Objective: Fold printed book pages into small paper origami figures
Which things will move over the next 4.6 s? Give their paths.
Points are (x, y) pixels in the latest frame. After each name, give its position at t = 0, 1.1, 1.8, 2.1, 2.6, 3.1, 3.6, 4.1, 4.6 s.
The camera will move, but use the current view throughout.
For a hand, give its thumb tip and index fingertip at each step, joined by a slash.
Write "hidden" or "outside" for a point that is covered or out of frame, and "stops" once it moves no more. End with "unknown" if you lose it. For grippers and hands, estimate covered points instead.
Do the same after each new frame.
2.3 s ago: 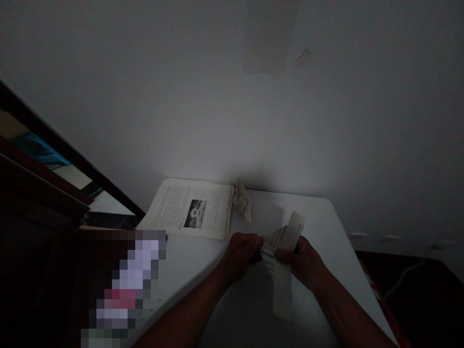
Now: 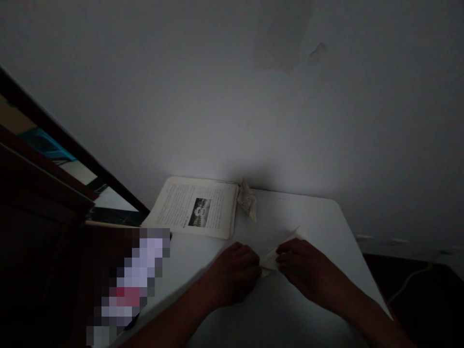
left hand: (258, 274)/(256, 279) (256, 264)/(257, 266) (256, 258)/(257, 256) (255, 258)/(255, 254) (250, 258)/(246, 259) (249, 256)/(245, 258) (246, 254)/(244, 255) (249, 256)/(245, 252) (256, 263)/(253, 256)
right hand: (286, 269)/(277, 264) (270, 261)/(265, 253) (268, 262)/(265, 253) (263, 261)/(265, 253) (260, 261)/(266, 253) (266, 263)/(264, 253) (259, 260)/(265, 253) (256, 255)/(265, 252) (274, 266)/(272, 258)

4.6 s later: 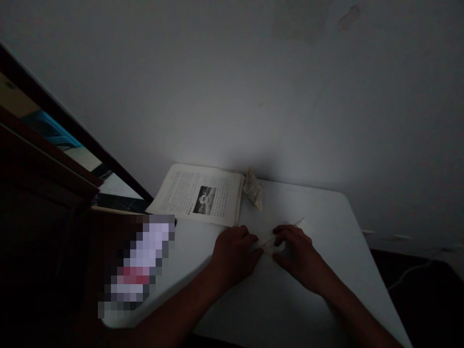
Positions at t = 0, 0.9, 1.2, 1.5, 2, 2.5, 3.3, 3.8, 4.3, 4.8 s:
large folded printed page: (276, 246) (291, 241) (275, 249) (269, 259) (264, 265) (263, 269) (264, 273) (263, 272) stops
left hand: (260, 250)/(257, 243) (266, 257)/(264, 241) (276, 219)/(276, 229) (275, 227)/(273, 239) (275, 236)/(272, 246) (276, 237)/(272, 250) (278, 246)/(272, 257) (275, 241)/(269, 253) (273, 239)/(272, 250) (273, 235)/(269, 247)
right hand: (278, 254)/(277, 246) (302, 223)/(307, 214) (288, 226)/(284, 222) (289, 230)/(283, 229) (280, 240)/(278, 240) (277, 242)/(280, 243) (282, 242)/(282, 241) (281, 243)/(280, 243) (277, 244)/(279, 243) (275, 245)/(278, 245)

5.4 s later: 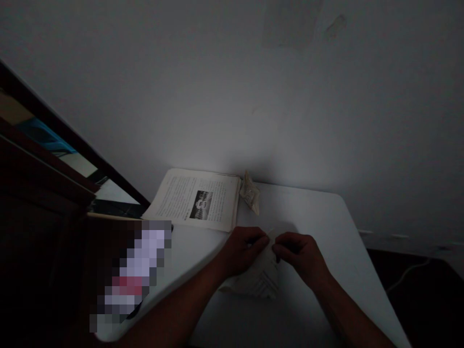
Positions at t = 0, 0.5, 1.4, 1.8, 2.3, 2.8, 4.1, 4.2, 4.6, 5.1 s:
large folded printed page: (259, 275) (260, 274) (259, 269) (259, 268) (260, 270) (259, 273) (264, 280) (266, 282) (265, 284) (262, 285)
left hand: (268, 239)/(265, 251) (267, 237)/(266, 250) (265, 237)/(265, 248) (265, 235)/(265, 245) (267, 237)/(263, 247) (266, 238)/(258, 247) (270, 244)/(268, 248) (270, 246)/(269, 250) stops
right hand: (271, 250)/(274, 248) (272, 248)/(275, 247) (274, 241)/(274, 245) (272, 243)/(272, 244) stops

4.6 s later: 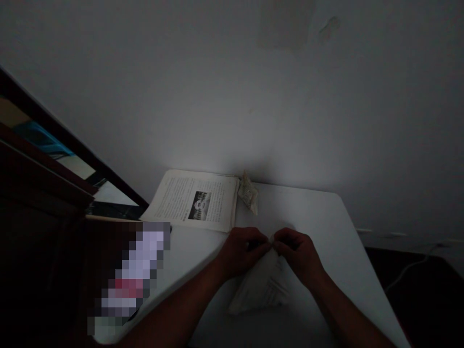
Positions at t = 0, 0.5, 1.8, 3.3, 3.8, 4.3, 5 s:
large folded printed page: (264, 283) (261, 285) (280, 223) (285, 220) (270, 228) (268, 229) (265, 235)
left hand: (269, 246)/(268, 250) (270, 249)/(269, 252) (269, 249)/(270, 227) (268, 236)/(260, 262) (258, 225)/(258, 239) (256, 224)/(254, 240) (256, 227)/(259, 230)
right hand: (273, 243)/(274, 242) (272, 244)/(273, 241) (292, 227)/(293, 225) (267, 247)/(271, 261) (266, 259)/(270, 269) (286, 228)/(281, 227) (285, 229)/(280, 229)

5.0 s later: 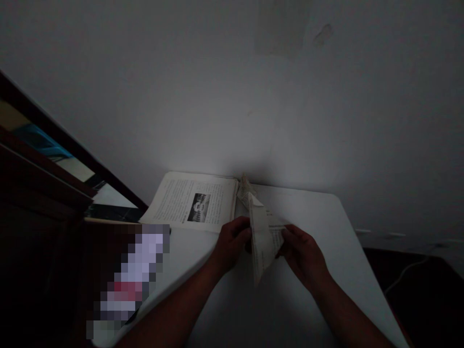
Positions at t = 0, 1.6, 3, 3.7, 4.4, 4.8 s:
large folded printed page: (264, 237) (271, 240) (278, 261) (255, 225) (258, 219) (261, 222)
left hand: (255, 229)/(257, 232) (261, 243)/(261, 226) (262, 236)/(266, 231) (237, 211)/(238, 207) (239, 213)/(239, 209) (243, 215)/(242, 212)
right hand: (283, 231)/(279, 230) (283, 243)/(276, 240) unknown

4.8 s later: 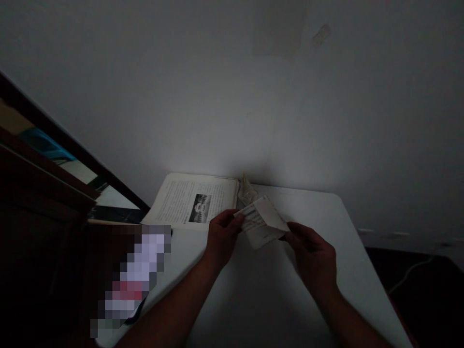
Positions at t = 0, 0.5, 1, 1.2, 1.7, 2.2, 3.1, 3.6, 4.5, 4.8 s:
large folded printed page: (262, 222) (259, 245) (260, 248) (260, 250) (262, 251) (267, 238) (274, 234) (272, 236) (274, 233) (268, 238)
left hand: (244, 216)/(242, 213) (262, 250)/(259, 228) (267, 248)/(262, 239) (269, 250)/(264, 244) (270, 250)/(263, 246) (264, 240)/(256, 229) (263, 238)/(256, 221) (264, 236)/(264, 246) (261, 248)/(273, 232) (263, 245)/(271, 237)
right hand: (286, 235)/(287, 226) (281, 243)/(280, 238) (278, 242)/(274, 234) (278, 241)/(272, 238) (276, 241)/(275, 242) (286, 231)/(285, 232) (294, 227)/(291, 226) (292, 228)/(289, 226) (294, 227)/(291, 225) (288, 230)/(284, 229)

